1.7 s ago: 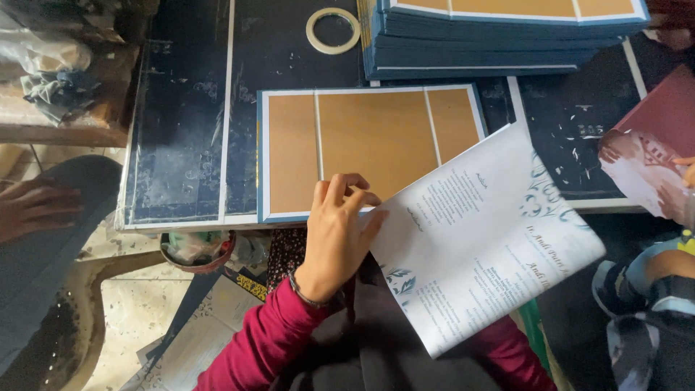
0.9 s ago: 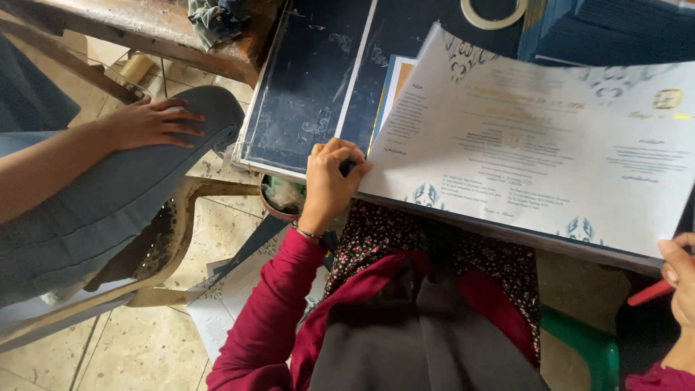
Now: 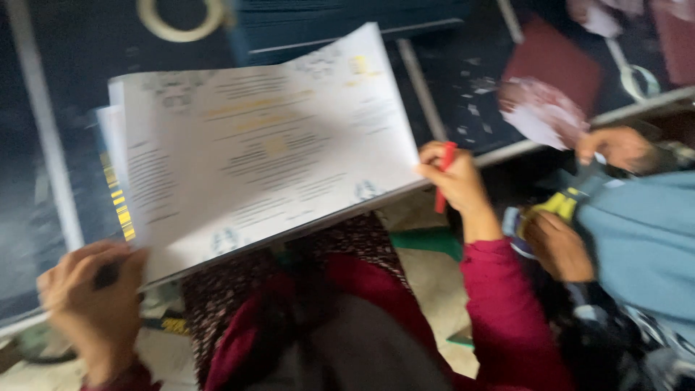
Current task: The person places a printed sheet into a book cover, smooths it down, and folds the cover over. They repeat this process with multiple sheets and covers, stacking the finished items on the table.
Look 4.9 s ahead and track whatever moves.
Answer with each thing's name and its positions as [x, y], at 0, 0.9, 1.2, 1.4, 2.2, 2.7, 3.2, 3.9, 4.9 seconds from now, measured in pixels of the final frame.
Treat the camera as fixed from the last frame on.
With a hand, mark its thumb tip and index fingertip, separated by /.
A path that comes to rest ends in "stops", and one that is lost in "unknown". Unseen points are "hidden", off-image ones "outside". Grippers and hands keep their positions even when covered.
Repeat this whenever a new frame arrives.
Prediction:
red stick tool: [444, 177] [440, 177] [434, 166] [431, 166] [430, 170] [425, 169] [425, 183] [426, 249] [376, 204]
left hand: [140, 250]/[128, 257] [144, 261]/[100, 248] [315, 210]/[298, 147] [371, 154]/[356, 98] [389, 118]/[368, 66] [240, 154]/[182, 106] [199, 215]/[129, 169] [335, 190]/[307, 137] [352, 208]/[321, 140]
right hand: [418, 168]/[423, 165] [410, 173]/[423, 168] [409, 173]/[404, 153] [408, 174]/[402, 153] [405, 174]/[401, 153] [410, 169]/[414, 163] [398, 160]/[401, 161] [412, 199]/[410, 181] [344, 152]/[337, 134]

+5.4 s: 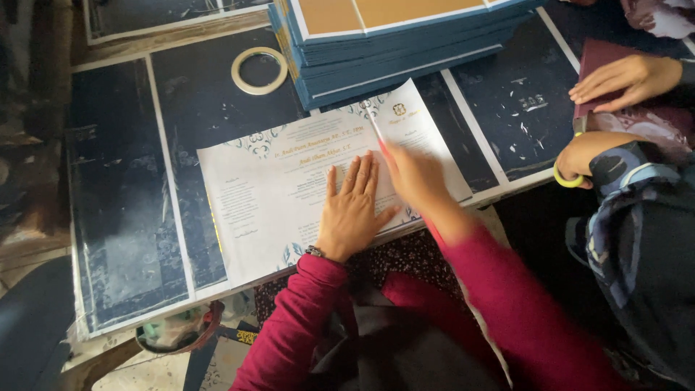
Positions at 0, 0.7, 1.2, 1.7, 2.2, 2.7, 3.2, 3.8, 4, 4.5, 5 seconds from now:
red stick tool: [418, 206] [437, 256] [410, 191] [426, 169] [422, 168] [425, 169] [424, 166] [392, 228] [333, 314] [281, 185] [307, 248]
loosely folded printed sheet: hidden hidden [164, 117] [169, 132] [137, 98] [141, 91] stops
left hand: [399, 210]/[379, 163] [384, 201]/[389, 171] [244, 232]/[215, 215] [246, 195]/[196, 174] [176, 97]/[146, 31] [238, 228]/[211, 222] [236, 217]/[226, 226] [229, 238]/[219, 248] stops
right hand: [389, 158]/[383, 143] [416, 223]/[411, 202] [388, 150]/[379, 135] [413, 134]/[408, 116] [408, 135]/[404, 114] [410, 135]/[407, 117] [412, 135]/[407, 117] [382, 189]/[379, 176] [313, 269]/[308, 249] [260, 156]/[262, 147] [279, 210]/[278, 194]

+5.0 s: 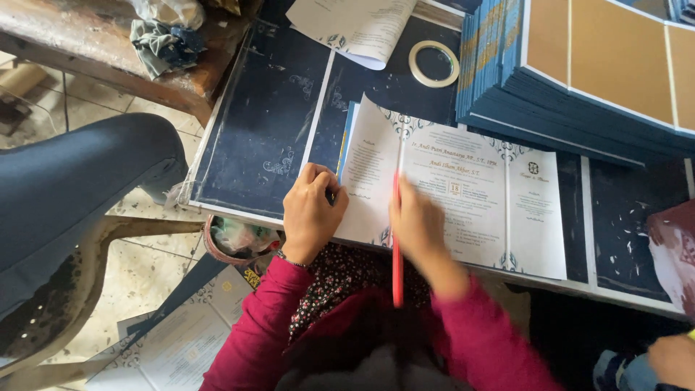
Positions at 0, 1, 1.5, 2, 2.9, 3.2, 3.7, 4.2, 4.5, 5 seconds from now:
red stick tool: [397, 241] [392, 303] [532, 252] [515, 279] [604, 315] [589, 210] [589, 276] [566, 268] [555, 207] [532, 269]
right hand: [395, 195]/[398, 180] [388, 248]/[393, 219] [541, 200]/[541, 181] [518, 235]/[517, 214] [571, 285]/[564, 268] [555, 182]/[548, 171] [549, 249]/[539, 234] [530, 241]/[525, 240] [521, 184]/[509, 173] [495, 247]/[485, 242]

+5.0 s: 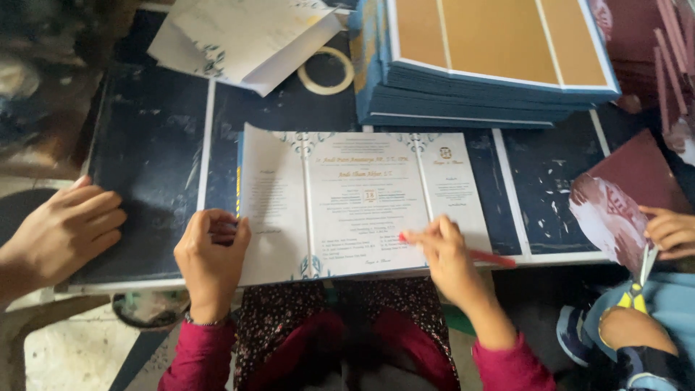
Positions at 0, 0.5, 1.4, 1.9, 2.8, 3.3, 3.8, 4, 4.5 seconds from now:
red stick tool: [458, 251] [405, 232] [364, 202] [344, 255] [327, 158] [320, 227] [318, 232] [305, 163] [448, 178]
left hand: [241, 221]/[228, 222] [243, 220]/[220, 214] [242, 219]/[219, 212] [243, 221]/[222, 213] [233, 218]/[224, 217] [224, 218]/[217, 214] [220, 223]/[215, 215] [238, 228]/[231, 217] [246, 219]/[240, 227]
right hand: [421, 237]/[409, 235] [369, 222]/[367, 213] [324, 199]/[325, 198] [310, 257]/[287, 261] [280, 158]/[287, 155] [279, 229]/[275, 240] [265, 236]/[267, 251] [256, 161]/[248, 164] [426, 143]/[418, 123]

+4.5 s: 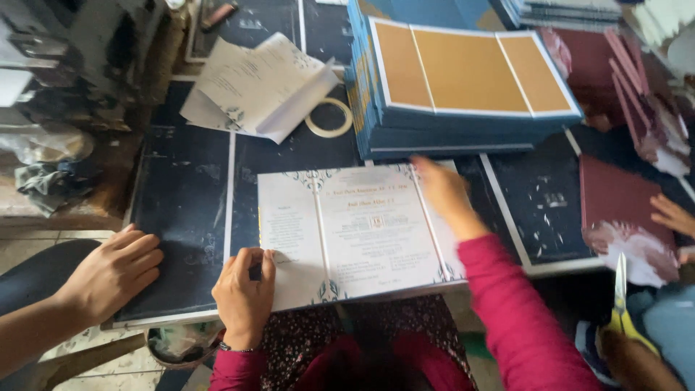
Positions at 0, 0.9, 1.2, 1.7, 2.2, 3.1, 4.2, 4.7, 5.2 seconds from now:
red stick tool: [445, 204] [356, 212] [315, 210] [270, 189] hidden hidden [428, 222] [427, 333] [332, 282]
left hand: [267, 252]/[262, 260] [264, 251]/[263, 261] [270, 280]/[265, 273] [259, 305]/[245, 292] [239, 279]/[234, 267] [310, 249]/[269, 215] [302, 247]/[271, 215] [277, 247]/[260, 217] [283, 246]/[263, 217]
right hand: [422, 174]/[413, 158] [345, 182]/[345, 175] [293, 188]/[284, 179] [278, 196]/[262, 180] [274, 315]/[251, 298] [394, 314]/[382, 283] [414, 181]/[411, 167] [415, 291]/[412, 266] [326, 244]/[326, 217]

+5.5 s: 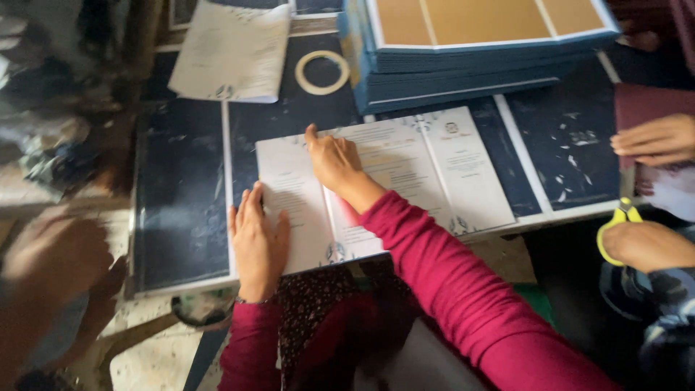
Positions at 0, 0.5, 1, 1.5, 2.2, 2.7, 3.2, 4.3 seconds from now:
red stick tool: [339, 193] [432, 206] [461, 247] [497, 232] [526, 164] [510, 138] [398, 194] [407, 236]
left hand: [283, 216]/[259, 188] [285, 213]/[263, 188] [292, 213]/[269, 187] [291, 214]/[272, 189] [296, 212]/[274, 192] [280, 214]/[266, 193] [270, 214]/[265, 201] [303, 218]/[274, 192]
right hand: [323, 150]/[317, 127] [419, 156]/[413, 147] [453, 236]/[436, 207] [496, 232]/[480, 209] [486, 146]/[475, 139] [478, 124]/[463, 114] [388, 147]/[385, 142] [406, 238]/[401, 219]

